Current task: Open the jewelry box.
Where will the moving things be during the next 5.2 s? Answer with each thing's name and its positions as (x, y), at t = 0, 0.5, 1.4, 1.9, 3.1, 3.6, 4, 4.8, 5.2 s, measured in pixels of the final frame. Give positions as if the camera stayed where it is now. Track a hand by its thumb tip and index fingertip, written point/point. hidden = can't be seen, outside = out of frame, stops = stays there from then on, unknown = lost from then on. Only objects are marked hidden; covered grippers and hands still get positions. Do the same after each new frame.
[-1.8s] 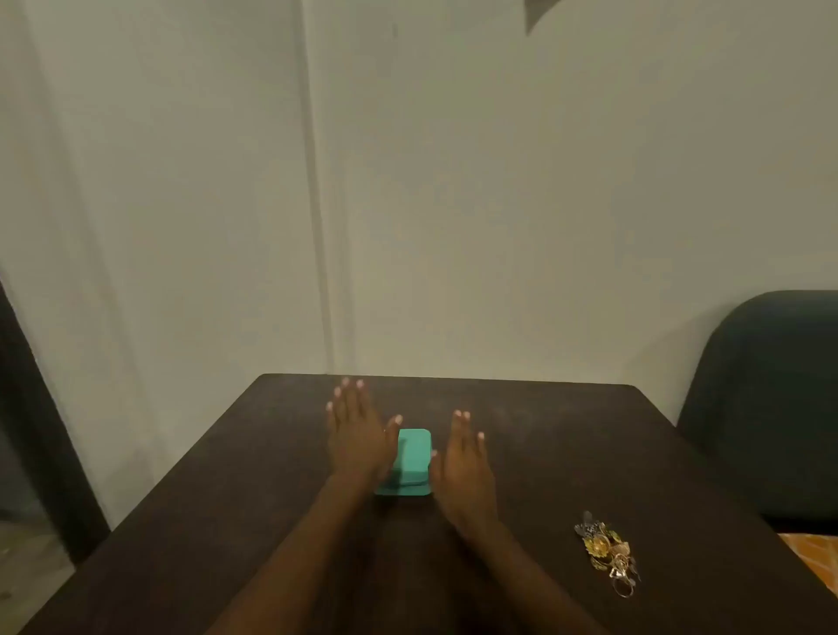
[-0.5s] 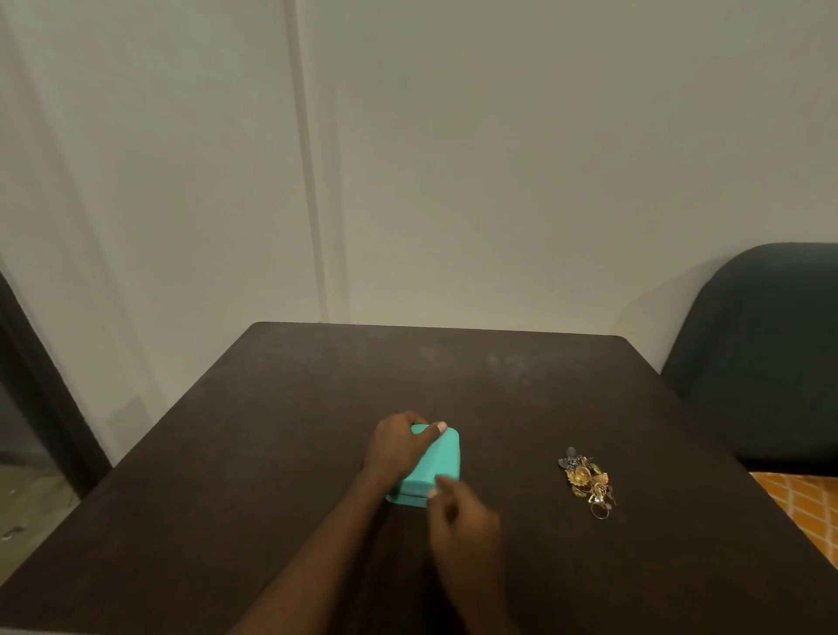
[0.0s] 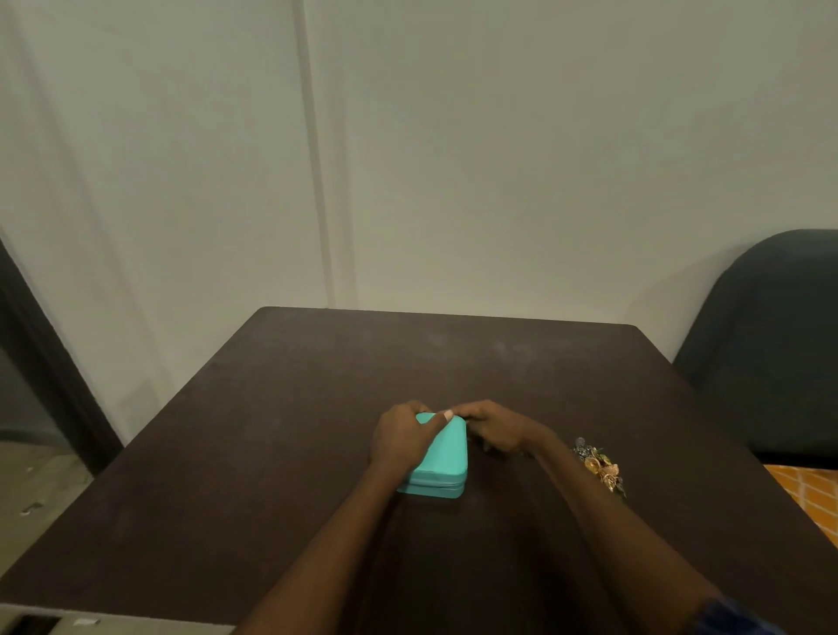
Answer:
teal jewelry box: (439, 457) (437, 457) (439, 456) (438, 455) (417, 453) (416, 453) (418, 449) (428, 431) (426, 424)
left hand: (448, 408)/(429, 414) (448, 408)/(429, 416) (448, 408)/(428, 415) (445, 406)/(427, 415) (394, 485)/(381, 483) (383, 428)/(382, 437) (393, 424)/(406, 402) (406, 371)/(415, 379) (403, 361)/(420, 387)
right hand: (465, 422)/(439, 416) (457, 419)/(442, 422) (452, 424)/(434, 424) (483, 442)/(480, 452) (407, 484)/(413, 414) (407, 483)/(413, 415) (409, 487)/(416, 410) (437, 483)/(453, 430) (438, 484)/(452, 434)

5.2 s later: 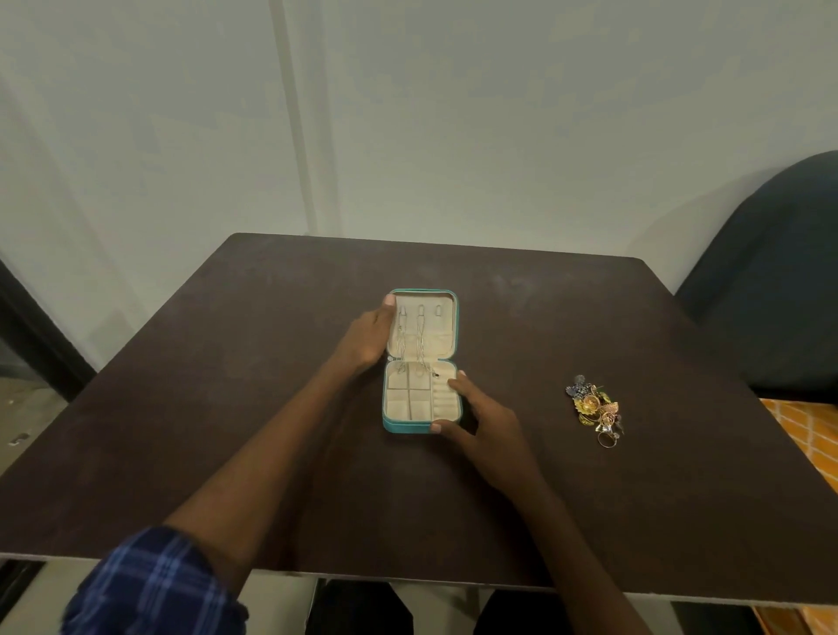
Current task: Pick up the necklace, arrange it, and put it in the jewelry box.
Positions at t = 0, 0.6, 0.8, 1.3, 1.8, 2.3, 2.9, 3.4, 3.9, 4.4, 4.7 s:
silver necklace with pendant: (420, 327) (420, 327) (418, 326) (416, 319) (415, 316) (409, 291) (442, 316) (472, 370) (534, 385) (550, 449) (539, 407)
left hand: (396, 294)/(414, 323) (398, 340)/(377, 295) (403, 337)/(385, 294) (400, 345)/(384, 304) (401, 346)/(381, 305) (402, 346)/(386, 307) (416, 309)/(419, 289) (474, 320)/(488, 324) (489, 337)/(504, 346) (505, 341)/(511, 359) (512, 281)/(514, 298)
right hand: (434, 425)/(449, 373) (416, 331)/(429, 349) (425, 330)/(431, 341) (426, 320)/(427, 328) (424, 290)/(426, 285) (417, 256)/(426, 248) (454, 267)/(464, 267) (496, 305)/(504, 305) (572, 351)/(572, 345) (598, 379)/(605, 362) (581, 415)/(594, 402)

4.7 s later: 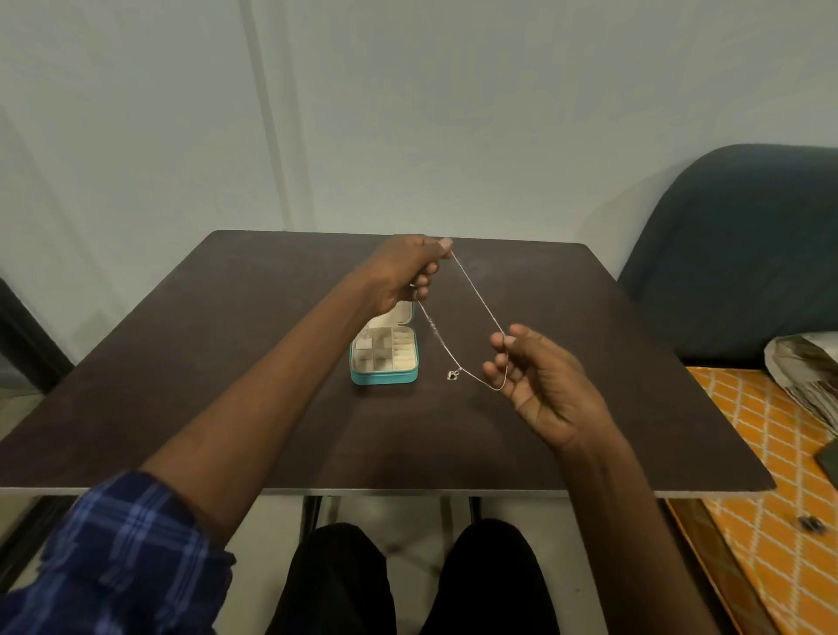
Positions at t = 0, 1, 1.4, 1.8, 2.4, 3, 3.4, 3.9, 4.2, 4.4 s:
teal jewelry box: (385, 338) (385, 338) (385, 338) (380, 328) (380, 326) (383, 326) (343, 329) stops
silver necklace with pendant: (465, 335) (463, 372) stops
plain silver chain: (366, 297) (366, 297) (366, 297) (366, 297) (365, 295) (359, 251) (378, 242) (391, 313) (408, 335) (418, 335)
left hand: (447, 243)/(448, 256) (473, 322)/(458, 332) (426, 269)/(426, 282) (348, 304)/(329, 299) (348, 307)/(355, 317) (347, 307)/(352, 319) (310, 310)/(314, 320) (388, 288)/(397, 284) (414, 308)/(421, 310) (415, 309)/(420, 312)
right hand: (498, 340)/(506, 328) (485, 398)/(489, 393) (461, 351)/(464, 349) (369, 302)/(376, 315) (361, 298)/(374, 302) (362, 226)/(364, 240) (380, 211)/(387, 231) (400, 291)/(400, 303) (428, 283)/(424, 295) (437, 282)/(430, 292)

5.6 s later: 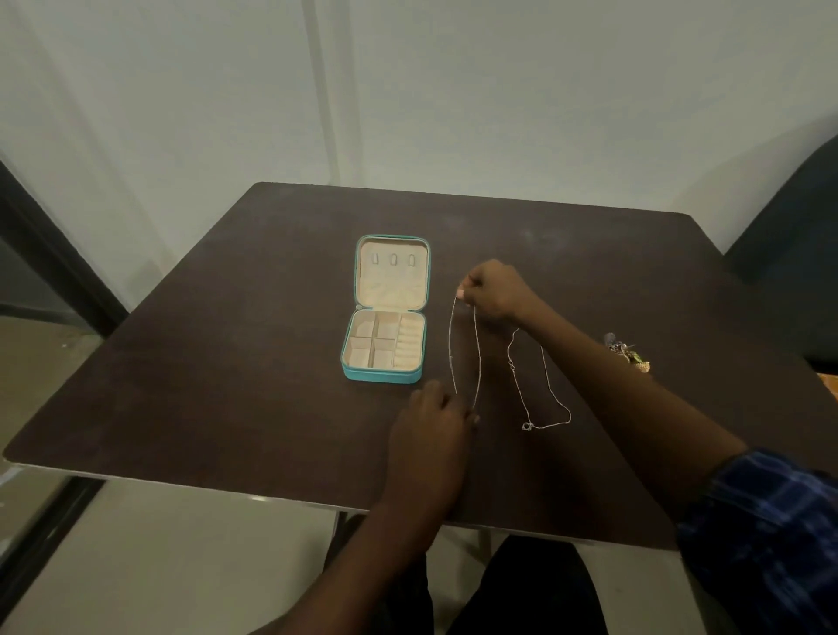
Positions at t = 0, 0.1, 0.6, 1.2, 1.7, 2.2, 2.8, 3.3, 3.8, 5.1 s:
silver necklace with pendant: (536, 382) (536, 382) (536, 382) (534, 375) (528, 370) (531, 363) (522, 373) (527, 374) (529, 373) (551, 359)
left hand: (477, 424)/(465, 418) (478, 437)/(465, 428) (501, 428)/(493, 420) (535, 446)/(530, 436) (534, 452)/(529, 441) (536, 423)/(528, 418) (527, 307)/(518, 297) (526, 304)/(516, 303) (530, 300)/(517, 302) (554, 295)/(567, 286)
right hand: (460, 292)/(464, 301) (461, 294)/(463, 302) (501, 295)/(501, 296) (541, 312)/(548, 317) (530, 296)/(540, 300) (549, 304)/(561, 321) (570, 329)/(571, 338) (533, 448)/(520, 435) (530, 438)/(521, 431) (548, 398)/(557, 395)

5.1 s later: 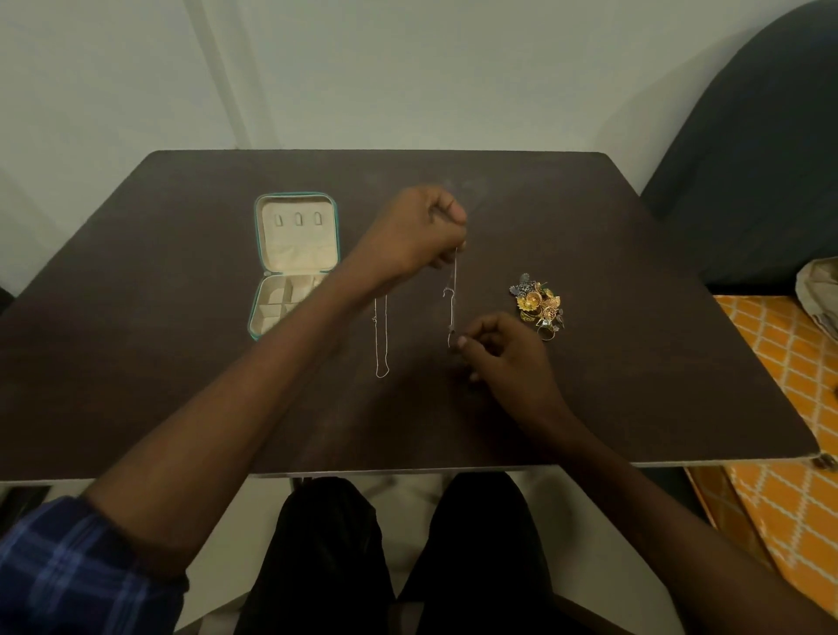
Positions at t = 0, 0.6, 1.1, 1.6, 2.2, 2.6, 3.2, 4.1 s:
silver necklace with pendant: (453, 300) (468, 258) (448, 200) (428, 187) (445, 155) (447, 142) (437, 158) (425, 179)
left hand: (452, 235)/(461, 224) (470, 140)/(479, 129) (441, 44)/(459, 45) (437, 10)/(460, 20) outside outside outside (485, 15)/(479, 32)
right hand: (457, 340)/(464, 335) (449, 275)/(455, 265) (448, 301)/(434, 294) (445, 307)/(432, 290) (437, 287)/(433, 277) (432, 285)/(424, 275) (423, 300)/(414, 289) (421, 304)/(410, 293)

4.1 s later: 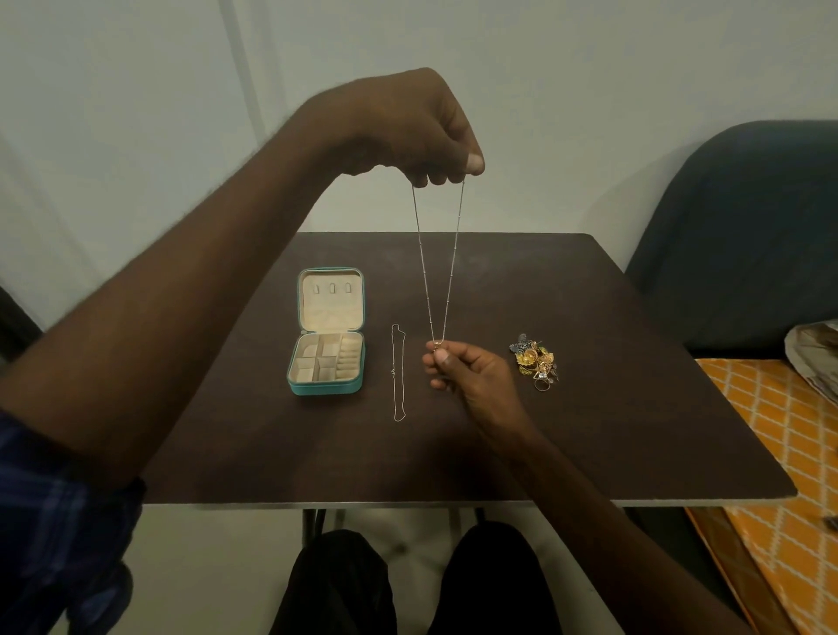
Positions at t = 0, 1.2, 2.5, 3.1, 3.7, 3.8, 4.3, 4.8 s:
silver necklace with pendant: (439, 262) (441, 235) (466, 327) (481, 331) (461, 335) (468, 334) (455, 351) (448, 342)
left hand: (477, 166)/(474, 172) (479, 121)/(475, 130) (439, 302)/(451, 305) (443, 315)/(464, 323) (444, 356)/(495, 357) (447, 351)/(479, 349) (401, 325)/(411, 326) (388, 285)/(410, 280)
right hand: (435, 355)/(426, 346) (454, 273)/(441, 266) (479, 277)/(470, 294) (470, 256)/(464, 270) (455, 268)/(447, 282) (460, 275)/(452, 289) (482, 318)/(474, 331) (490, 342)/(480, 349)

